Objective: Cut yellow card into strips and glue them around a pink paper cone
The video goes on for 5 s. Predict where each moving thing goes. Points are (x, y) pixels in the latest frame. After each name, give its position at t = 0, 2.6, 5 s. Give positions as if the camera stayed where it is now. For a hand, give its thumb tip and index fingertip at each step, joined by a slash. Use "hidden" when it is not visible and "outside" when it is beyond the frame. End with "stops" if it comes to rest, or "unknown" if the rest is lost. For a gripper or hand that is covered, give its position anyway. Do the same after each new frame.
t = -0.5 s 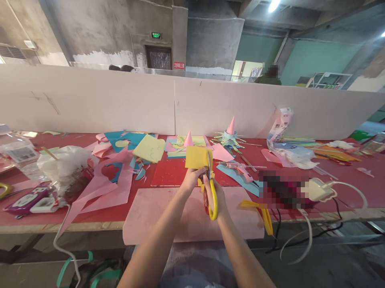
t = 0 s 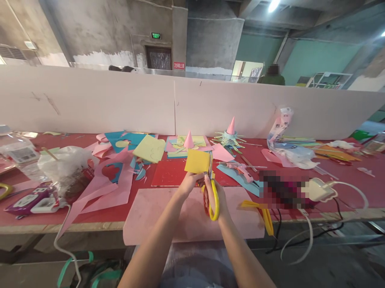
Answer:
yellow card piece: (197, 162) (190, 150) (200, 159)
left hand: (206, 174)/(202, 178) (196, 156)/(197, 164) (205, 167)/(205, 175)

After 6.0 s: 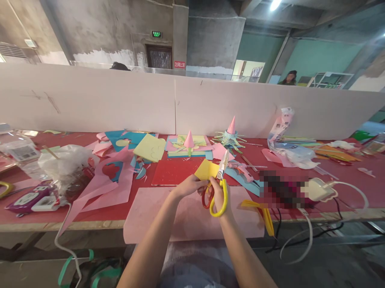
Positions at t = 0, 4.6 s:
yellow and red handled scissors: (219, 187) (211, 190)
yellow card piece: (206, 170) (204, 161)
left hand: (210, 181)/(206, 188) (205, 169)/(202, 177)
right hand: (211, 176)/(212, 188) (206, 176)/(206, 172)

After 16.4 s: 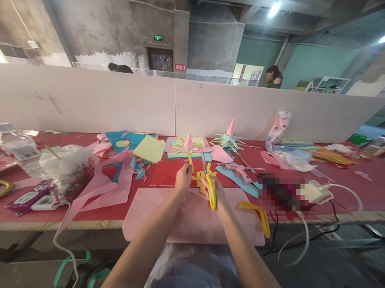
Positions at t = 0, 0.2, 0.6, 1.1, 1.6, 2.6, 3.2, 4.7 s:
yellow and red handled scissors: (209, 184) (215, 165) (218, 152) (221, 155) (224, 158) stops
yellow card piece: (190, 160) (192, 163) (189, 164) (191, 164) (205, 171) (204, 171) (204, 172) (203, 176)
left hand: (191, 167)/(190, 174) (192, 170)/(192, 174) (189, 170)/(190, 170) (191, 169)/(192, 169) (200, 178)/(202, 176) (198, 178)/(199, 174) (199, 177)/(199, 176) (193, 162)/(192, 158)
right hand: (205, 178)/(205, 174) (213, 165)/(214, 159) (219, 153)/(215, 148) (205, 153)/(204, 155) (207, 170)/(206, 173) (208, 171)/(206, 171) (204, 172)/(202, 170) (200, 176)/(200, 178)

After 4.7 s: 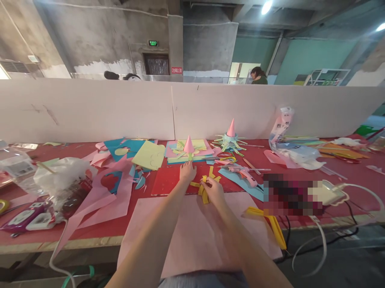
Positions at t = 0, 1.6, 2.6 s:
right hand: (202, 181)/(202, 183) (202, 181)/(202, 182) (206, 180)/(205, 175)

